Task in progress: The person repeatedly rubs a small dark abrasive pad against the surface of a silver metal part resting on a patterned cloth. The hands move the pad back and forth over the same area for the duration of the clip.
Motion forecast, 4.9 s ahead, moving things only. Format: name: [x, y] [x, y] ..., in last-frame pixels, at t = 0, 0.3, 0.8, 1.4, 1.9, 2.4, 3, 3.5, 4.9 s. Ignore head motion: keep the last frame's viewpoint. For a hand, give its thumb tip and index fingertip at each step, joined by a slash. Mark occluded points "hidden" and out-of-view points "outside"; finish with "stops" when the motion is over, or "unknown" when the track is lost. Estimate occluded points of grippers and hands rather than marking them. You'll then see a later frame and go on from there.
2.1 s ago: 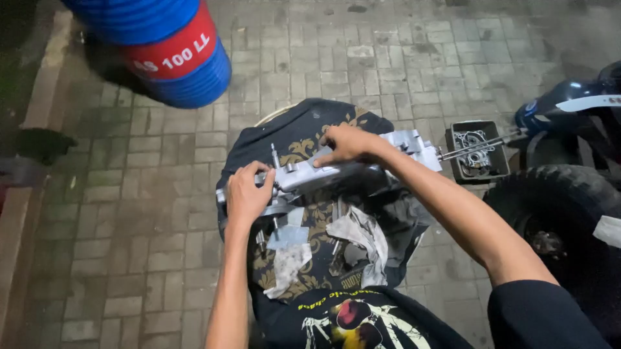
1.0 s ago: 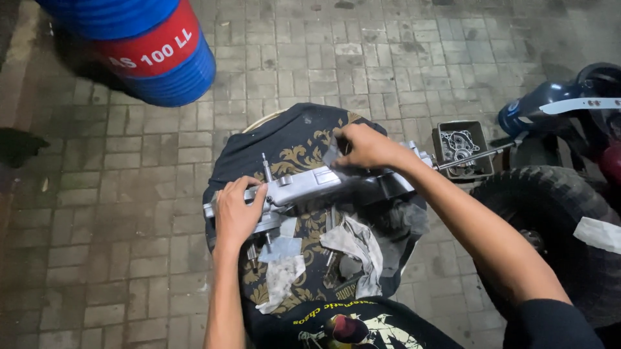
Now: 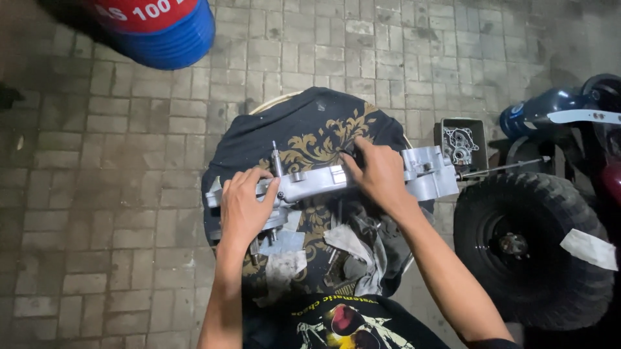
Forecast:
small dark gray abrasive pad: [351, 157] [352, 155] [347, 152] [378, 134] [362, 157] [358, 159] [358, 157] [358, 161] [354, 153]
right hand: [346, 159]/[356, 155] [346, 165]/[359, 162] [343, 155]/[354, 152] [371, 117]/[383, 121] [353, 165]/[359, 146] [350, 166]/[359, 145] [351, 168]/[358, 150] [352, 171]/[355, 142] [344, 160]/[350, 145]

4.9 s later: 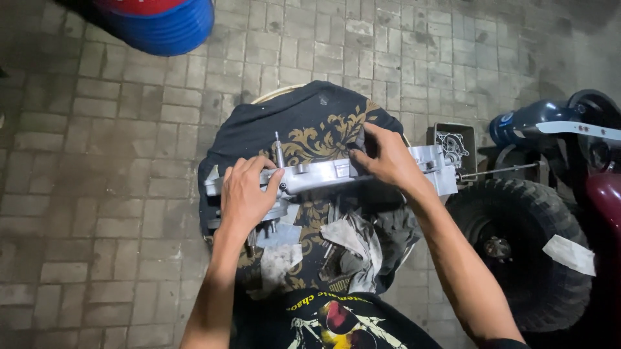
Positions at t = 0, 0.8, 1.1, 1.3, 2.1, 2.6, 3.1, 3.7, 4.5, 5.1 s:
right hand: [348, 155]/[354, 140] [353, 162]/[359, 155] [353, 162]/[359, 156] [351, 162]/[356, 156] [349, 156]/[360, 151] [351, 165]/[364, 159] [350, 156]/[361, 151] [347, 162]/[354, 151] [343, 164]/[347, 152] [339, 157]/[348, 142]

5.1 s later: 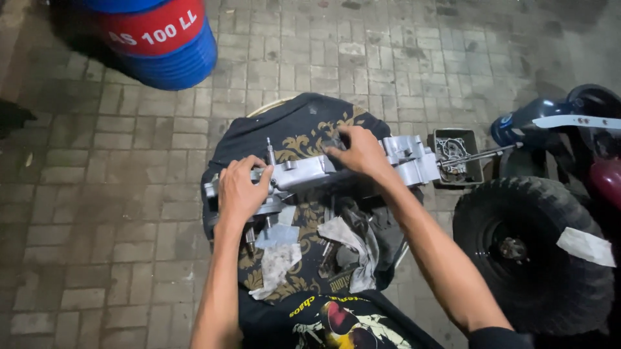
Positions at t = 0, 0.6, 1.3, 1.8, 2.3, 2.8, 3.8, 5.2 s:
small dark gray abrasive pad: [336, 144] [376, 116] [353, 206] [340, 197] [342, 195] [333, 189] [333, 166] [334, 162]
silver metal engine casing: [320, 171] [323, 171] [325, 177] [327, 173] [328, 167] [330, 166] [332, 165] [334, 163]
left hand: [271, 167]/[265, 172] [272, 168]/[266, 173] [271, 178]/[265, 182] [271, 174]/[266, 178] [266, 163]/[260, 161] [331, 186]/[329, 184] [335, 163]/[327, 168] [332, 160]/[326, 163]
right hand: [324, 152]/[333, 139] [371, 96]/[377, 99] [356, 208]/[351, 221] [340, 183]/[332, 201] [334, 198]/[334, 200] [342, 209]/[335, 191] [376, 142]/[393, 134] [379, 140]/[390, 131]

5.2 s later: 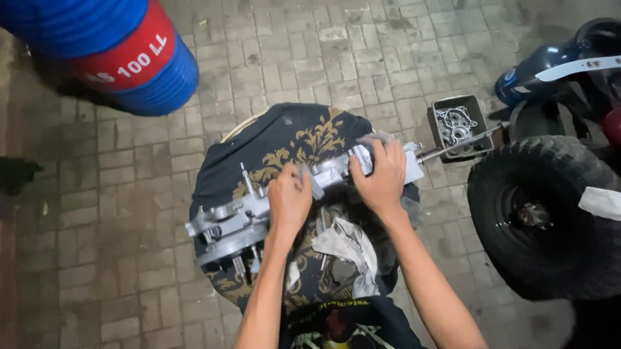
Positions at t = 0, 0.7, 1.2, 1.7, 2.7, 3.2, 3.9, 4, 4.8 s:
small dark gray abrasive pad: [310, 181] [309, 179] [294, 214] [309, 189] [313, 191] [315, 194] [307, 205] [315, 203] [319, 159]
silver metal engine casing: [308, 185] [307, 186] [305, 188] [304, 188] [303, 186] [303, 184] [301, 187] [300, 187] [294, 194]
left hand: [308, 179]/[303, 183] [307, 177]/[301, 181] [283, 206]/[284, 207] [301, 186]/[292, 177] [309, 178]/[300, 186] [310, 180]/[300, 186] [295, 167]/[295, 170] [287, 168]/[292, 165] [219, 194]/[229, 191]
right hand: [349, 154]/[360, 142] [349, 158]/[361, 145] [369, 173]/[373, 171] [311, 195]/[312, 223] [320, 192]/[312, 211] [317, 196]/[317, 217] [305, 211]/[309, 241] [322, 216]/[325, 233] [317, 176]/[313, 150]

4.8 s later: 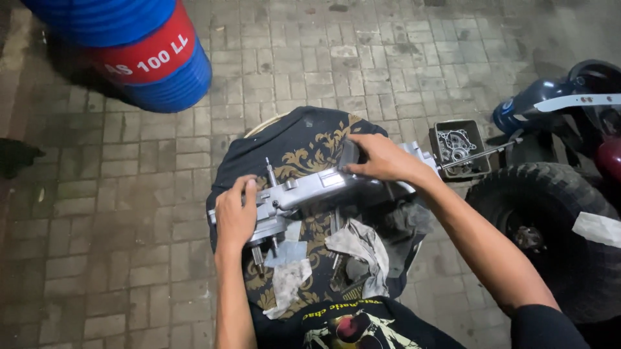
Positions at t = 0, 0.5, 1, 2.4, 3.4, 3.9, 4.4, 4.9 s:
small dark gray abrasive pad: [347, 155] [337, 157] [339, 162] [369, 152] [351, 154] [362, 133] [355, 156] [354, 158]
left hand: [251, 180]/[256, 179] [259, 182]/[259, 184] [270, 184]/[261, 191] [263, 182]/[253, 186] stops
right hand: [346, 170]/[341, 146] [336, 172]/[339, 148] [338, 173]/[341, 161] [366, 162]/[366, 142] [353, 164]/[345, 141] [360, 140]/[352, 122] [350, 170]/[345, 145] [348, 171]/[343, 144]

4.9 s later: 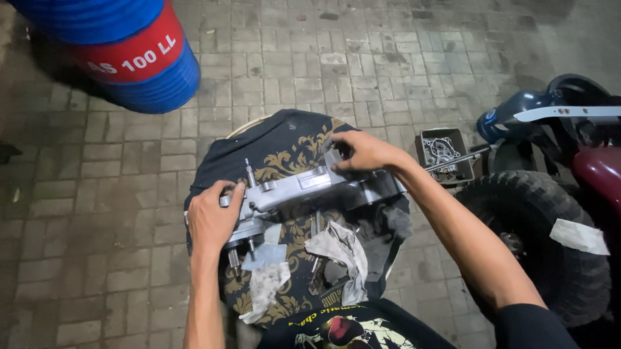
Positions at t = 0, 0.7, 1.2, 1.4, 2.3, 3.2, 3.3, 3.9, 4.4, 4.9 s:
small dark gray abrasive pad: [333, 160] [334, 166] [336, 163] [332, 168] [336, 174] [334, 189] [332, 191] [337, 182] [334, 184] [338, 174]
right hand: [326, 172]/[323, 145] [329, 171]/[334, 157] [333, 172]/[340, 163] [329, 174]/[341, 163] [333, 177]/[340, 161] [328, 193]/[331, 183] [328, 194]/[331, 183] [325, 173]/[325, 169] [337, 181]/[335, 167] [339, 186]/[341, 170]

